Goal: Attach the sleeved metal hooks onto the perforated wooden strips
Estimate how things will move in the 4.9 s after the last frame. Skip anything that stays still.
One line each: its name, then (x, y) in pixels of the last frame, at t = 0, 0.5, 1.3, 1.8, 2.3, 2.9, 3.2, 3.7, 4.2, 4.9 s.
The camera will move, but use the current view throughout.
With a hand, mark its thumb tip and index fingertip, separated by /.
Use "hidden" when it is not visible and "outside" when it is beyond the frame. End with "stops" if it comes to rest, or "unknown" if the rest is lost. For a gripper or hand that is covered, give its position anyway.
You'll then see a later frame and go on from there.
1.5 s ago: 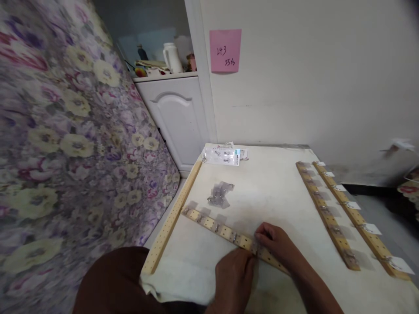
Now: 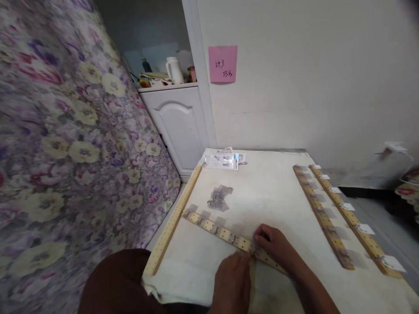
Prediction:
metal hook with clear sleeve: hidden hidden hidden hidden hidden hidden hidden hidden (228, 204) (267, 245)
left hand: (243, 271)/(251, 254) (243, 270)/(251, 254) (243, 271)/(252, 255) (242, 272)/(250, 255) (242, 272)/(252, 255) (241, 269)/(250, 259) (210, 215)/(214, 216) (210, 202)/(211, 204) (226, 207)/(226, 211) (267, 254)/(266, 254)
right hand: (257, 238)/(257, 241) (256, 246)/(254, 237) (256, 247)/(252, 233) (267, 235)/(266, 232) (256, 243)/(258, 236) (262, 234)/(261, 238) (261, 235)/(261, 235) (261, 234)/(260, 234) (264, 232)/(261, 231) (271, 235)/(273, 239)

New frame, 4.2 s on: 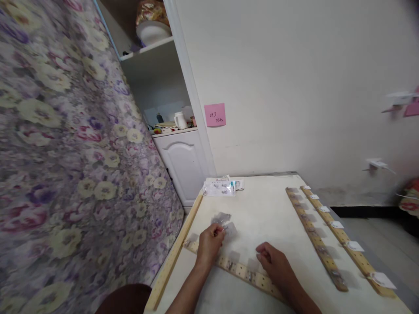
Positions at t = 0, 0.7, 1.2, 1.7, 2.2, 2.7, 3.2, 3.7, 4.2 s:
metal hook with clear sleeve: (225, 228) (259, 265) (270, 281) (272, 280) stops
left hand: (224, 231)/(223, 235) (258, 273)/(257, 273) (261, 305)/(266, 303) (268, 300)/(273, 303) (270, 301)/(275, 301) (269, 302)/(275, 301) (268, 302)/(275, 300) (266, 302)/(272, 295) (264, 306)/(273, 287)
right hand: (260, 255)/(258, 255) (261, 254)/(264, 259) (275, 272)/(274, 274) (273, 268)/(273, 272) (274, 267)/(275, 270) (275, 267)/(275, 271) (276, 269)/(275, 272) stops

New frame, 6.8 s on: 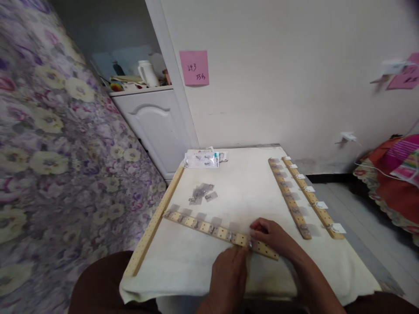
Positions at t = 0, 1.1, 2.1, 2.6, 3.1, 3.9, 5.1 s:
metal hook with clear sleeve: hidden hidden (205, 192) (260, 239) (277, 252) (273, 248) (274, 247)
right hand: (253, 236)/(251, 232) (251, 231)/(252, 233) (254, 225)/(253, 225) (261, 228)/(261, 226) (278, 238)/(283, 247) (275, 238)/(277, 243) (275, 236)/(277, 242)

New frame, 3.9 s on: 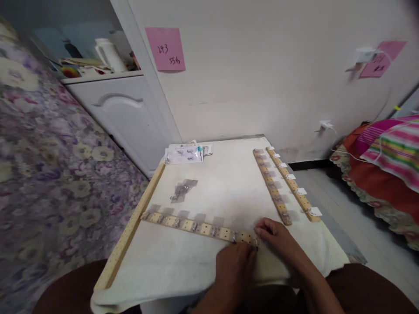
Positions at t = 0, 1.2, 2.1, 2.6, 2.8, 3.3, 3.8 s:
left hand: (250, 253)/(250, 258) (250, 248)/(249, 255) (244, 268)/(254, 248) (244, 266)/(254, 247) (245, 266)/(254, 247) (245, 264)/(254, 247) (241, 261)/(253, 246)
right hand: (258, 230)/(260, 235) (258, 228)/(259, 233) (257, 228)/(259, 233) (256, 228)/(256, 231) (254, 233)/(256, 230) (256, 237)/(255, 228) (255, 235)/(253, 225)

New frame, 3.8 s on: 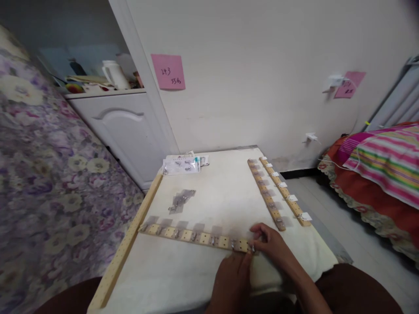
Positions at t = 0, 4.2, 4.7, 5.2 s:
perforated wooden strip: (196, 237) (245, 191) stops
metal hook with clear sleeve: (253, 245) (259, 222) stops
right hand: (252, 243)/(251, 233) (241, 191)/(248, 186) (265, 194)/(263, 194) (262, 202)/(262, 207)

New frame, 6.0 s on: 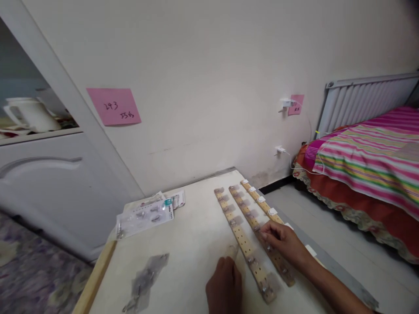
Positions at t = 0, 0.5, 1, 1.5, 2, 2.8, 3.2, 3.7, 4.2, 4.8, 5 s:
metal hook with clear sleeve: (232, 253) (249, 251) (250, 252) (246, 246) (243, 239) stops
left hand: (231, 267)/(235, 274) (237, 256)/(242, 257) (239, 257)/(240, 249) (243, 256)/(239, 245) (237, 244)/(236, 242) (239, 243)/(239, 241) (239, 245)/(237, 238) (239, 248)/(236, 241) (239, 249)/(240, 244) stops
right hand: (262, 235)/(263, 240) (252, 238)/(253, 237) (253, 238)/(253, 238) (253, 239)/(249, 234) (253, 237)/(247, 231) (254, 237)/(249, 241) (256, 238)/(249, 241) (257, 238)/(250, 241) (256, 240)/(250, 242) stops

